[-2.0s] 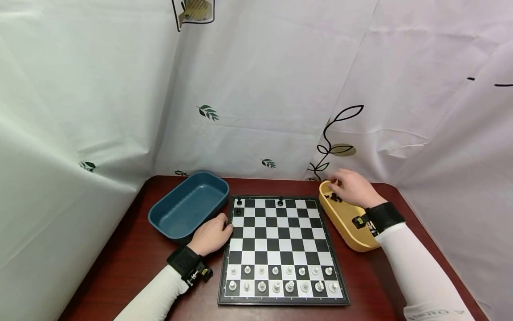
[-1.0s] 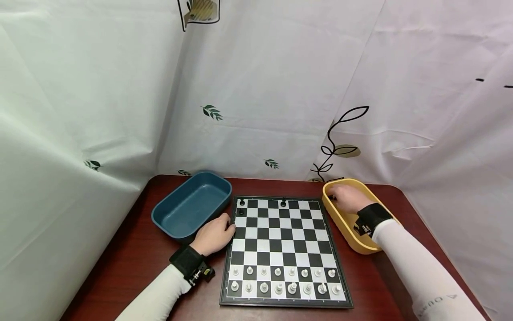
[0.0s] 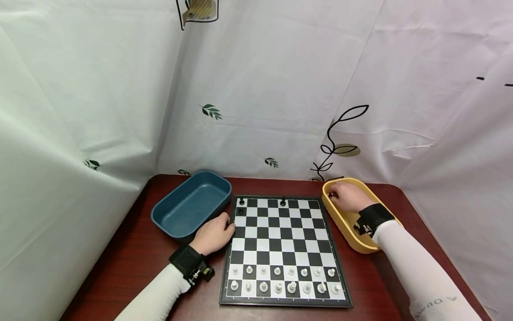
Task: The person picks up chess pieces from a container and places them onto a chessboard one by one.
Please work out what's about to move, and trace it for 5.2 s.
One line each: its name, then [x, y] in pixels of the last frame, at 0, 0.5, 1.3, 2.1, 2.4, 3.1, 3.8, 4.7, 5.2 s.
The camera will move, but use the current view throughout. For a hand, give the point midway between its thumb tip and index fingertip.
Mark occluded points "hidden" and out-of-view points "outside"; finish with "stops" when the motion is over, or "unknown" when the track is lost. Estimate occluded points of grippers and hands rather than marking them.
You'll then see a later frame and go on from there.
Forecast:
black chess pawn: hidden hidden [326, 181] [295, 181] [281, 187] [257, 200] [252, 209] stops
right hand: [333, 196] [336, 191] [330, 181] [298, 182] [283, 188] [258, 202] [252, 211] stops

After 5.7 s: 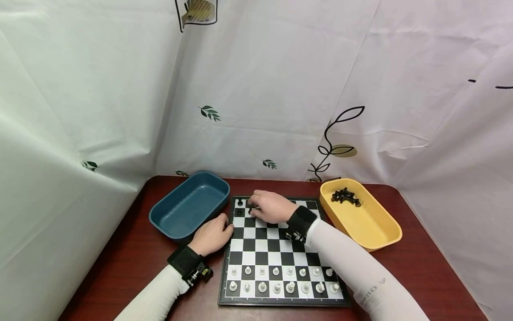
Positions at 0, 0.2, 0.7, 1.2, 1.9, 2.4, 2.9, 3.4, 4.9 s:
right hand: [250, 210] [254, 208] [275, 196] [299, 189] [335, 181] [345, 189] [347, 195] [339, 200] [341, 205]

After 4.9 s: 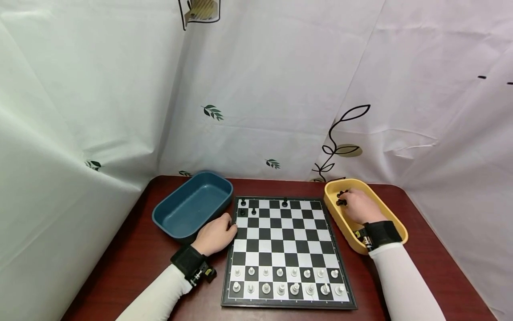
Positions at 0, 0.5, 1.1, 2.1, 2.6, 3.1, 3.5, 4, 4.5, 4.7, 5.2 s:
black chess pawn: hidden hidden hidden [343, 192] [328, 184] [304, 185] [284, 196] [275, 204] [268, 212] stops
right hand: [345, 205] [343, 205] [347, 213] [347, 198] [332, 185] [305, 188] [287, 198] [276, 207] [269, 215] [268, 215] [265, 214]

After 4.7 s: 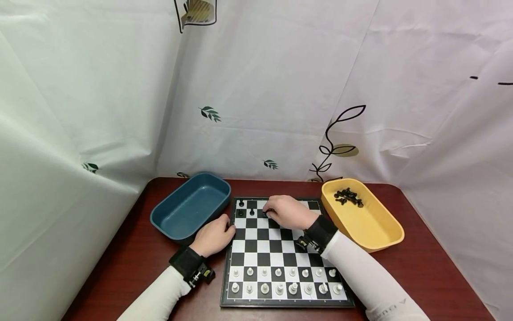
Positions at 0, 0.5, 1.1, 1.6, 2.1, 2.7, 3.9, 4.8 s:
right hand: [266, 215] [263, 214] [261, 214] [269, 207] [294, 194] [331, 181] [346, 196] [344, 206]

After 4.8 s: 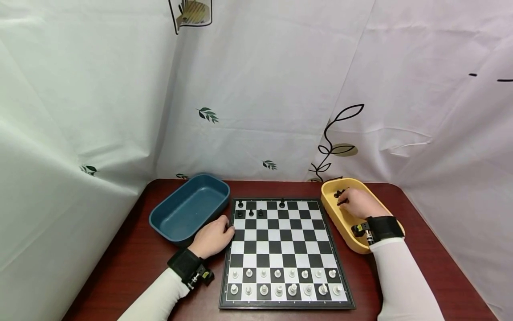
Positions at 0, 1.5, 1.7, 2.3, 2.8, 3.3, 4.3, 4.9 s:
black chess pawn: hidden [343, 193] [344, 190] [333, 186] [304, 189] [282, 205] [273, 212] [273, 213]
right hand: [344, 206] [344, 197] [346, 192] [335, 187] [305, 192] [284, 206] [274, 214] [273, 215]

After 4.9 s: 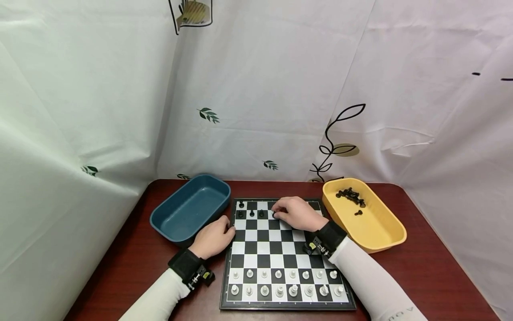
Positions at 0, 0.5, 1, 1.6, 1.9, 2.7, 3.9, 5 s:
black chess pawn: [358, 213] [358, 213] [358, 213] [358, 213] hidden hidden hidden [350, 195]
right hand: [274, 215] [275, 215] [274, 214] [289, 203] [312, 191] [353, 201] [366, 221] [353, 200]

